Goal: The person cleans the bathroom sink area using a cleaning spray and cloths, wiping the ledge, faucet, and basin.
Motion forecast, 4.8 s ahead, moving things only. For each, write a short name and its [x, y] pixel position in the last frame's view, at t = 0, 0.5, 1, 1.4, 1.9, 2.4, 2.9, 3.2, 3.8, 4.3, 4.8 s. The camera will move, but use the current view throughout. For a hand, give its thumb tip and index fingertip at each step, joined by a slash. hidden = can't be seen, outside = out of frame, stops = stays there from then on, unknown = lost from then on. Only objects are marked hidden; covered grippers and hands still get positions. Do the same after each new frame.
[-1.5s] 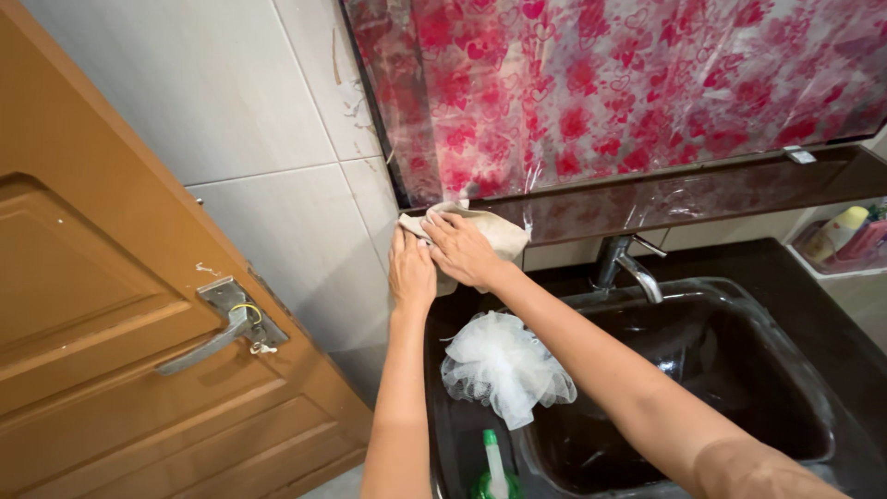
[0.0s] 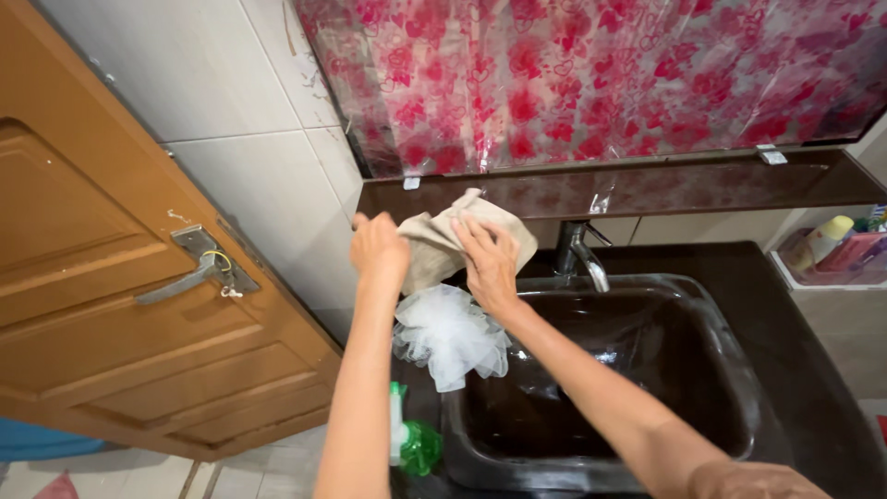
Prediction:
beige cleaning cloth: [457, 240] [491, 248] [479, 267] [481, 250] [494, 242] [558, 248] [730, 258] [767, 243] [639, 244] [608, 256] [636, 277]
left hand: [394, 237]/[388, 227] [461, 251]/[465, 232] [446, 256]/[437, 247] [439, 252]/[436, 246] [425, 243]/[448, 237] [483, 241]/[532, 237] [694, 261]/[684, 262] [742, 244]/[743, 247] [623, 257]/[623, 274] [573, 279]/[583, 287] [582, 274]/[595, 273]
right hand: [467, 256]/[456, 222] [508, 260]/[485, 246] [509, 250]/[497, 241] [545, 235]/[537, 225] [607, 217]/[550, 203] [676, 248]/[611, 224] [784, 269]/[782, 243] [877, 232]/[843, 206] [678, 209]/[662, 191] [686, 243]/[631, 228] [692, 270]/[675, 251]

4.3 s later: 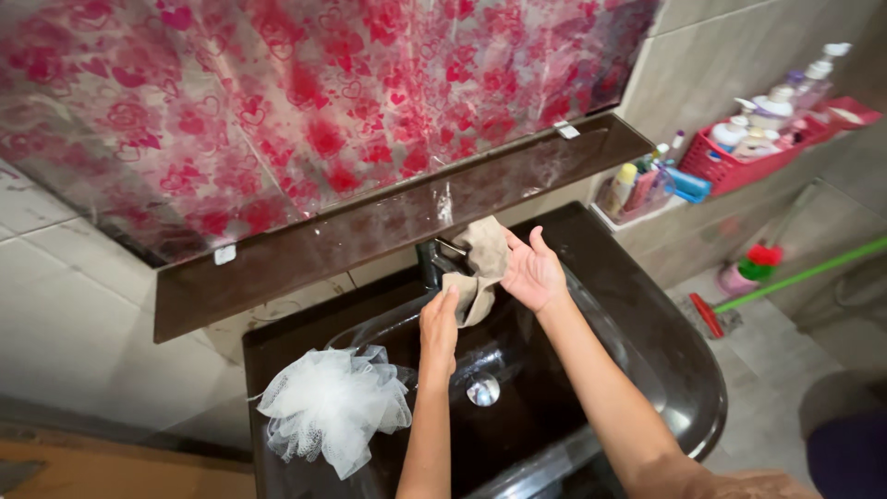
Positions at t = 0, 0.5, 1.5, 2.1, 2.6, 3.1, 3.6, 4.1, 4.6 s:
beige cleaning cloth: [478, 266] [510, 283] [660, 368] [677, 355] stops
green spray bottle: outside outside outside outside outside outside outside [341, 446] [352, 422]
left hand: [453, 290]/[465, 293] [459, 284]/[472, 277] [643, 330]/[629, 329] [524, 350]/[493, 337] [453, 394]/[419, 372] [306, 480]/[292, 436] outside/[297, 470] [380, 477]/[336, 442] [382, 452]/[346, 424]
right hand: [539, 222]/[489, 222] [552, 251]/[532, 234] [640, 322]/[639, 296] [555, 348]/[540, 330] [460, 399]/[443, 378] outside/[323, 455] outside/[309, 476] [284, 432]/[288, 382] [281, 373]/[301, 346]

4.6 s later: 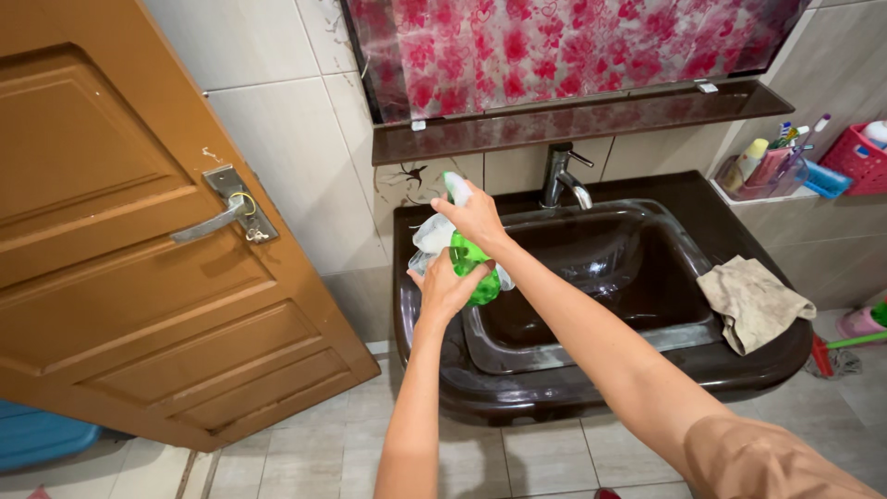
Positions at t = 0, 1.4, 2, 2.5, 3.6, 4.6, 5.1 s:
green spray bottle: [470, 255] [561, 247] [600, 249] [648, 241] [768, 235] [797, 238] [798, 241]
left hand: [492, 266]/[465, 256] [589, 261]/[558, 256] [629, 264]/[595, 253] [677, 259]/[635, 249] [798, 254]/[745, 239] [824, 262]/[775, 243] [833, 265]/[783, 246]
right hand: [435, 202]/[447, 196] [531, 193]/[540, 190] [570, 191]/[577, 179] [621, 181]/[632, 171] [749, 170]/[766, 154] [782, 171]/[794, 159] [788, 178]/[796, 171]

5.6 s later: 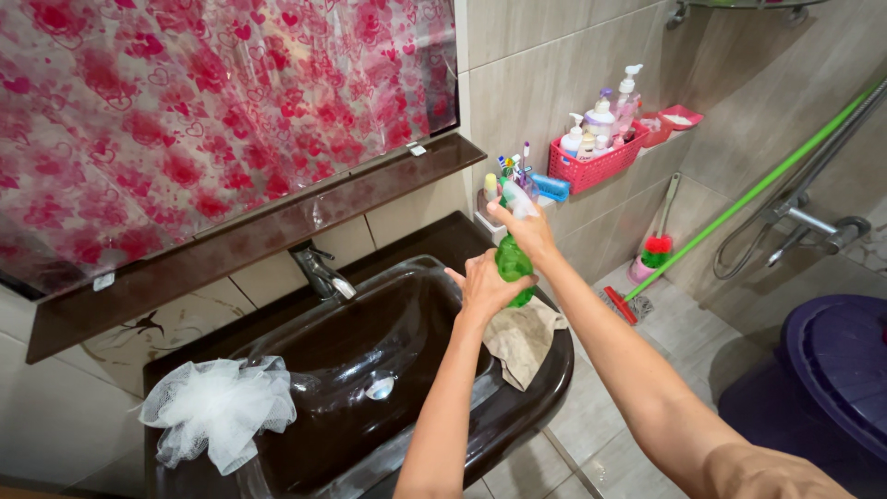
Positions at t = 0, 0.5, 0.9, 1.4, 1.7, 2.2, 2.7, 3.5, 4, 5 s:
green spray bottle: [514, 258] [520, 265] [519, 266] [523, 270] [521, 272] [524, 275] [503, 280] [392, 371] [404, 386] [316, 411]
left hand: [537, 284]/[505, 261] [540, 292]/[507, 265] [541, 292]/[513, 267] [545, 298]/[513, 271] [542, 300]/[508, 273] [546, 304]/[511, 276] [526, 305]/[490, 277] [427, 385]/[392, 365] [438, 404]/[409, 381] [362, 422]/[334, 401]
right hand: [491, 207]/[497, 193] [495, 219]/[500, 207] [492, 226]/[497, 211] [497, 234]/[498, 223] [499, 229]/[503, 223] [500, 231]/[504, 224] [478, 232]/[483, 228] [358, 319]/[369, 308] [376, 331]/[388, 309] [292, 364]/[302, 345]

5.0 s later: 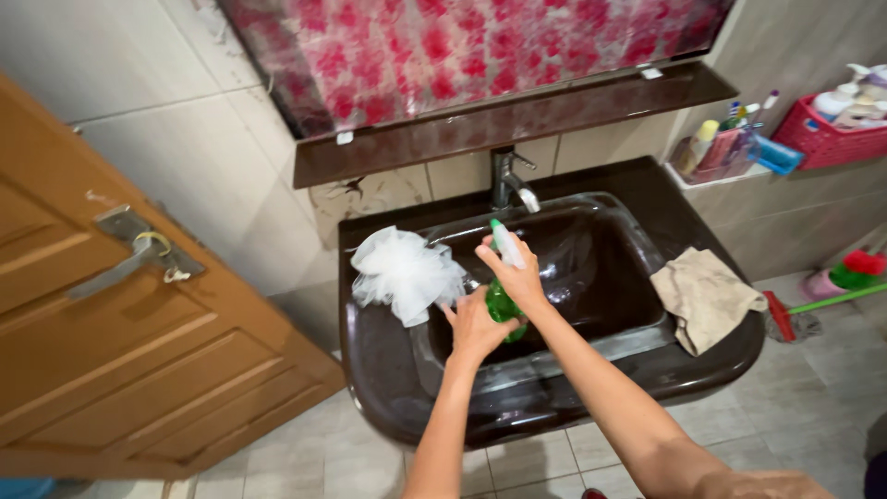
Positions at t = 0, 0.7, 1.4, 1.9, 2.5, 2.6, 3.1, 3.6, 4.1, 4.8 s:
green spray bottle: [504, 297] [383, 319] [381, 334] [381, 334] [381, 334] [381, 334] [381, 334] [383, 334] [388, 333] [414, 348]
white mesh bath sponge: [405, 273] [405, 273] [417, 272] [504, 282] [566, 292] stops
left hand: [524, 324]/[498, 298] [415, 342]/[381, 316] [404, 370]/[384, 370] [502, 369]/[483, 346] [562, 358]/[538, 325] [559, 355]/[536, 325] [454, 362]/[443, 352] [416, 354]/[359, 329] [421, 348]/[381, 329] [448, 364]/[415, 355]
right hand: [480, 252]/[488, 239] [411, 299]/[411, 257] [443, 294]/[441, 274] [529, 296]/[528, 280] [616, 297]/[619, 278] [613, 298]/[614, 281] [539, 312]/[535, 300] [404, 338]/[401, 289] [378, 316]/[378, 269] [382, 296]/[397, 293]

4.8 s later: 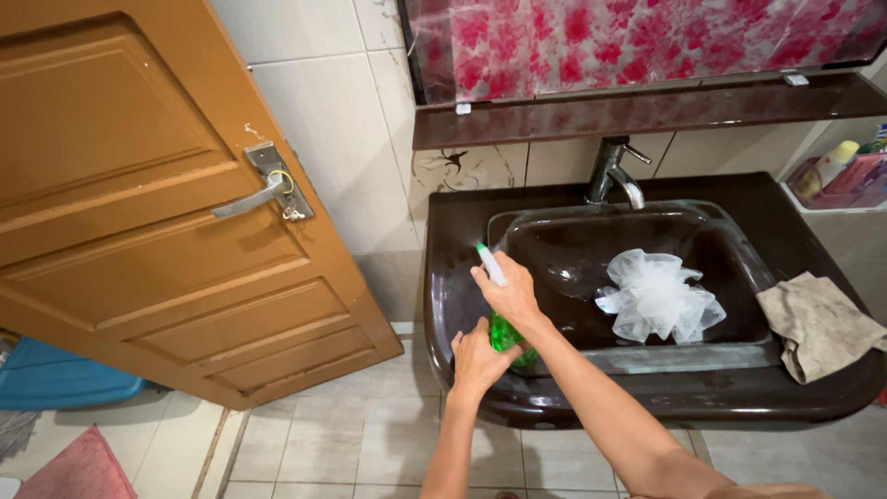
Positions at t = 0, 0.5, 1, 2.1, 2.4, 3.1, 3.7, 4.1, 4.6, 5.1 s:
green spray bottle: [506, 322] [516, 324] [553, 328] [612, 372] [603, 389] [528, 442] [509, 493] outside [497, 497] outside
left hand: [531, 346]/[495, 332] [544, 348]/[508, 341] [578, 359]/[542, 344] [637, 402]/[589, 380] [629, 412]/[581, 398] [552, 466]/[515, 435] outside/[497, 468] outside/[500, 485] outside/[496, 476] outside/[513, 473]
right hand: [475, 270]/[487, 270] [486, 272]/[493, 268] [528, 272]/[537, 270] [571, 307]/[580, 307] [550, 325]/[561, 323] [499, 361]/[514, 364] [492, 412]/[507, 414] [491, 427]/[505, 430] [482, 416]/[496, 416] [499, 422]/[512, 423]

